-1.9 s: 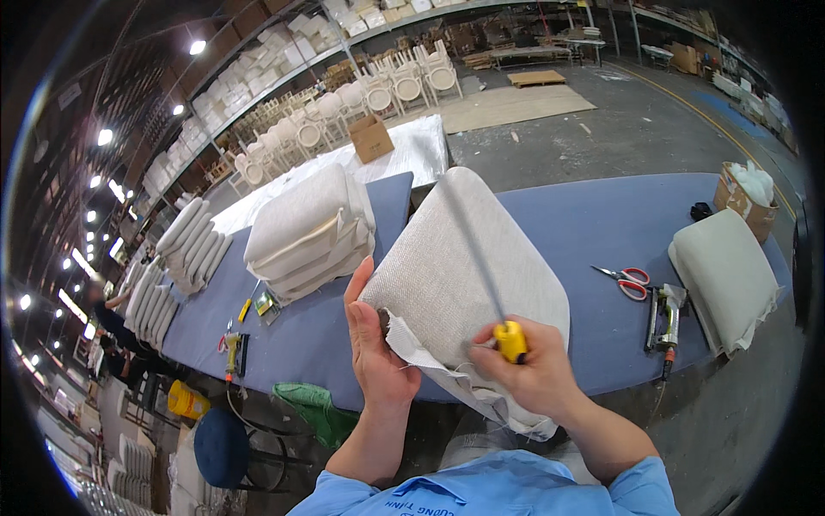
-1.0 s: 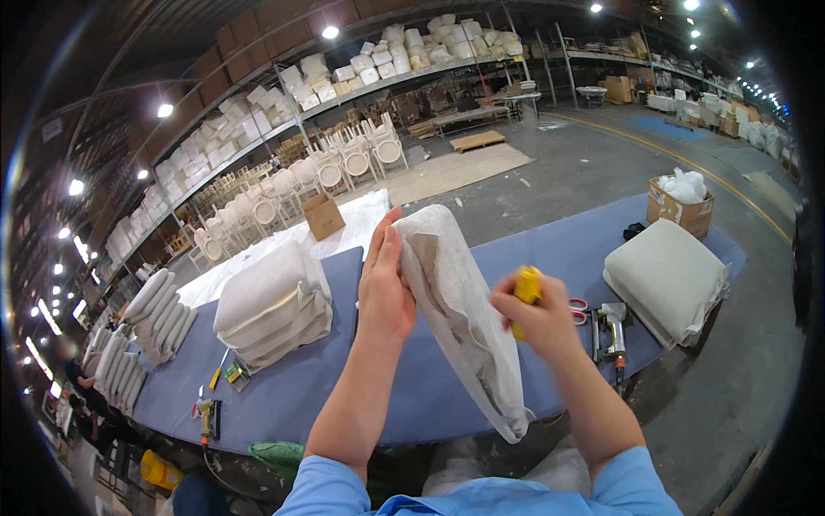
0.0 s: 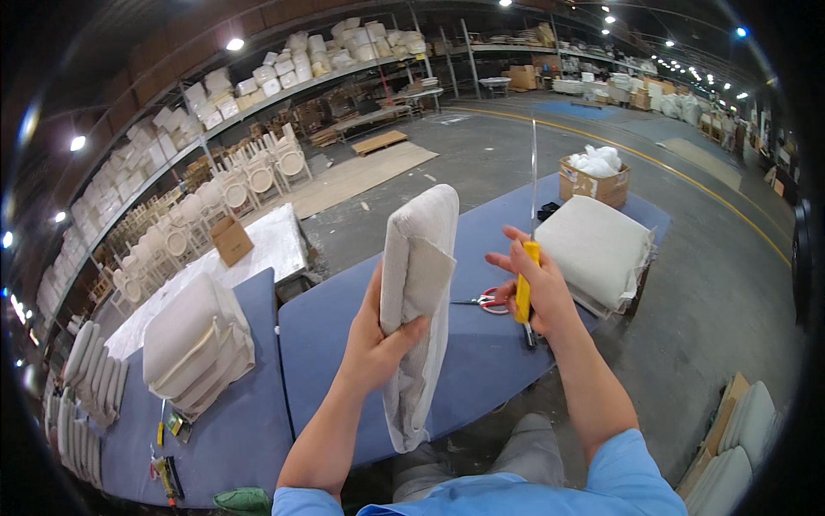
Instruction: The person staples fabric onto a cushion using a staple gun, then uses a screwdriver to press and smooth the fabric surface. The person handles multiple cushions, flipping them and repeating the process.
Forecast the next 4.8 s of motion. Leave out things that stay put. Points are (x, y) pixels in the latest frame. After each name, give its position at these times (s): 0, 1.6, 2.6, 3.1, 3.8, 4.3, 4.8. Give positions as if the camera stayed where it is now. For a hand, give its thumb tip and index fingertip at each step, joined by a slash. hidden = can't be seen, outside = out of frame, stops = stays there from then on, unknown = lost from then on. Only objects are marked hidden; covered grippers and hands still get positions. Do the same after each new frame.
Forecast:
light gray fabric seat cushion: (419, 303) (379, 385) (391, 383) stops
long yellow-handled screwdriver: (531, 245) (484, 296) (513, 416) (513, 412) (512, 391) (515, 402) (515, 405)
left hand: (426, 325)/(393, 261) (331, 450)/(320, 443) (448, 427)/(448, 386) (456, 417)/(449, 388) (462, 411)/(450, 390) stops
right hand: (515, 245)/(507, 237) (480, 316)/(479, 306) (523, 440)/(522, 422) (532, 433)/(527, 411) (541, 405)/(527, 387) (538, 415)/(525, 401) (530, 407)/(524, 405)

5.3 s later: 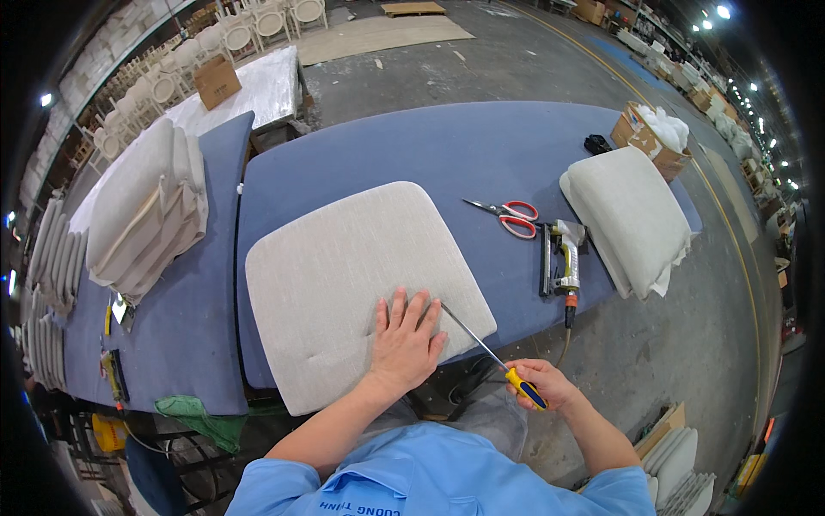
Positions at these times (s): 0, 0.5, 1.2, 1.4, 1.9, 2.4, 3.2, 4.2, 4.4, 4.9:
light gray fabric seat cushion: (366, 289) (366, 289) (369, 289) (368, 289) (368, 289) (368, 291) (423, 278) (372, 302) stops
long yellow-handled screwdriver: (500, 364) (504, 360) (495, 365) (493, 366) (493, 365) (479, 368) (527, 418) (482, 380) (482, 382) (495, 383)
left hand: (443, 336)/(435, 302) (440, 334)/(432, 301) (441, 334)/(434, 302) (441, 334)/(433, 302) (442, 331)/(440, 300) (440, 326)/(445, 296) (428, 379)/(437, 370) (320, 398)/(290, 377) (335, 407)/(303, 382) (403, 414)/(385, 372)
right hand: (517, 365)/(501, 368) (518, 381)/(510, 369) (511, 373)/(497, 368) (503, 379)/(500, 374) (501, 368)/(492, 380) (487, 370)/(477, 385) (531, 439)/(536, 431) (495, 413)/(492, 384) (500, 416)/(496, 387) (518, 413)/(511, 388)

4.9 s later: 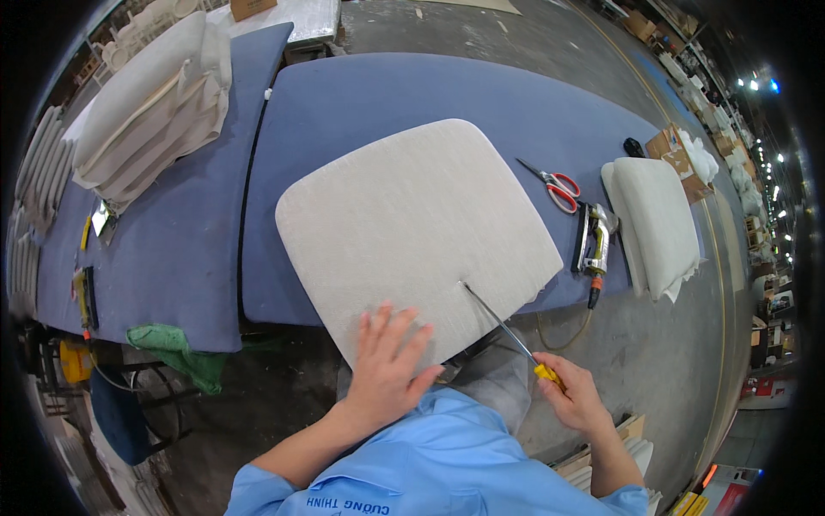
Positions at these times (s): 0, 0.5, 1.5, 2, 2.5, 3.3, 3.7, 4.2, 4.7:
long yellow-handled screwdriver: (523, 348) (527, 343) (526, 342) (507, 350) (506, 348) (504, 351) (504, 342) (496, 358) (531, 388)
left hand: (429, 369)/(422, 320) (449, 368)/(456, 308) (448, 367)/(457, 308) (442, 364)/(453, 307) (451, 347)/(443, 297) (454, 327)/(443, 286) (452, 327)/(442, 286) (458, 318)/(457, 281) (497, 341)/(496, 332)
right hand: (542, 383)/(539, 357) (552, 377)/(545, 348) (550, 377)/(541, 349) (521, 376)/(514, 353) (524, 377)/(513, 357) (520, 372)/(507, 354) (516, 367)/(518, 357) (503, 356)/(493, 374) (543, 395)/(534, 399)

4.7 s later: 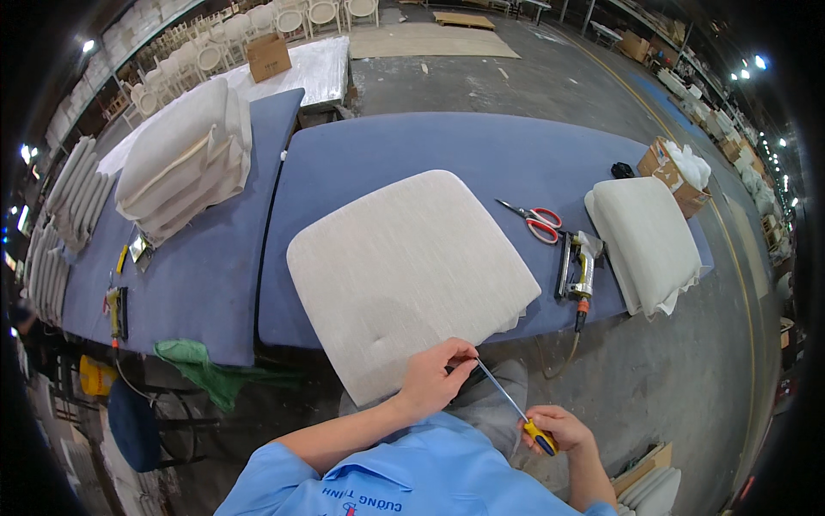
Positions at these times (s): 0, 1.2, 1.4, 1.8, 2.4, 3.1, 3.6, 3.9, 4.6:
light gray fabric seat cushion: (409, 280) (418, 251) (418, 254) (414, 253) (410, 254) (409, 254) (409, 253) stops
long yellow-handled screwdriver: (520, 412) (545, 413) (527, 397) (467, 363) (471, 348) (471, 338) (469, 350) (466, 363) (473, 360)
left hand: (473, 361)/(472, 353) (384, 353)/(388, 357) (368, 361)/(366, 365) (389, 333)/(390, 308) stops
right hand: (530, 417)/(524, 423) (554, 439)/(552, 423) (534, 428)/(534, 409) (480, 387)/(473, 362) (490, 370)/(478, 345) (501, 362)/(484, 335) (490, 373)/(476, 347) (479, 384)/(469, 364) (487, 384)/(476, 360)

